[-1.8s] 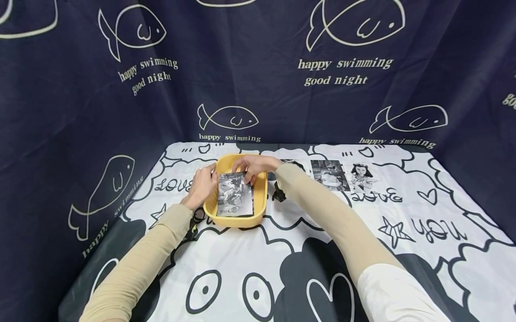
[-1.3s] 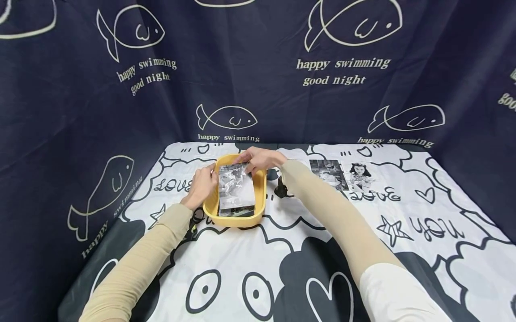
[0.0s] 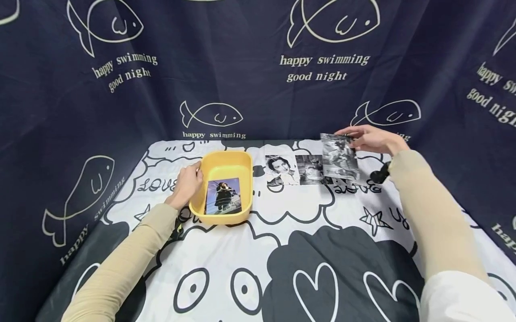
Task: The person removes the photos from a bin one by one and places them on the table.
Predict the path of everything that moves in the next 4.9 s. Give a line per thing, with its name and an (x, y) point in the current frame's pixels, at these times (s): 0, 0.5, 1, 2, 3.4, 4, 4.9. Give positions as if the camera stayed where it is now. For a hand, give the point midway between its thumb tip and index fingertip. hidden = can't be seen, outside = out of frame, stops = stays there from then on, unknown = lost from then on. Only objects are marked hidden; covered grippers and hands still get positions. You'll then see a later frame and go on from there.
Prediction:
black-and-white photo: (340, 157) (376, 168) (381, 169) (378, 173) stops
right hand: (348, 140) (384, 151) (390, 153) (385, 154) (298, 142) (257, 147) (230, 173)

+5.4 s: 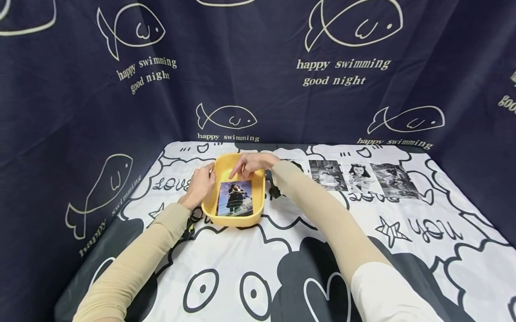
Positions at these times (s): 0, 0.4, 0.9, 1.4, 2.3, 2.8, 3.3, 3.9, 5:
blue photo of a figure in black: (235, 199) (235, 199) (236, 199) (235, 199) (234, 196) (234, 193) (234, 183) (265, 175) (300, 213)
right hand: (244, 178) (243, 181) (243, 184) (245, 185) (244, 184) (241, 177) (245, 167) (275, 158) (307, 197)

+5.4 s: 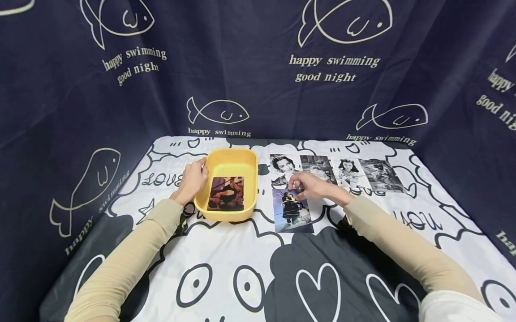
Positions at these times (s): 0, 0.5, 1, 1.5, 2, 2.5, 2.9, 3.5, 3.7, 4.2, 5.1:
dark red photo: (227, 193) (227, 193) (227, 193) (227, 193) (227, 193) (228, 192) (229, 192) (227, 191) (224, 189) (225, 185) (270, 171)
right hand: (298, 194) (262, 162) (235, 168) (235, 177) (239, 178) (241, 181) (241, 182) (238, 179) (235, 177) (232, 169) (278, 154)

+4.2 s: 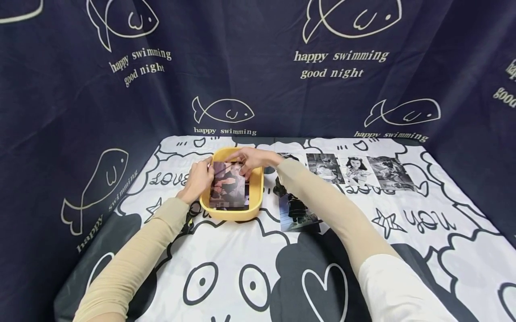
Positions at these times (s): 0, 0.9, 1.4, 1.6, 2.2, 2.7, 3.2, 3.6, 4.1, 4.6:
dark red photo: (228, 185) (274, 170) (324, 197) (336, 203) (337, 207) (338, 208) (346, 195) stops
right hand: (237, 168) (283, 153) (330, 176) (341, 182) (344, 190) (344, 191) (316, 179) (269, 160) (244, 168) (244, 172)

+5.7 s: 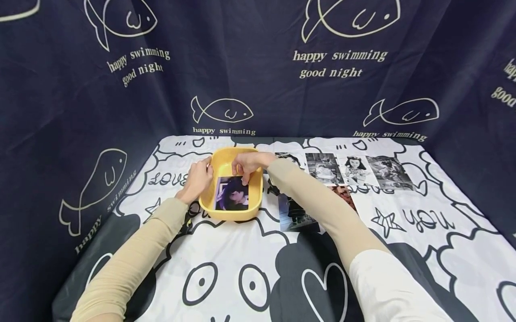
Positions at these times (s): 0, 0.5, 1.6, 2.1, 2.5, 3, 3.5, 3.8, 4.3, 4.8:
purple portrait photo: (231, 193) (232, 193) (232, 189) (233, 186) (238, 172) (284, 172) (352, 191) (378, 207) (381, 209) (382, 210)
right hand: (244, 180) (245, 180) (241, 172) (241, 168) (249, 154) (294, 152) (359, 170) (384, 185) (385, 190) (384, 192)

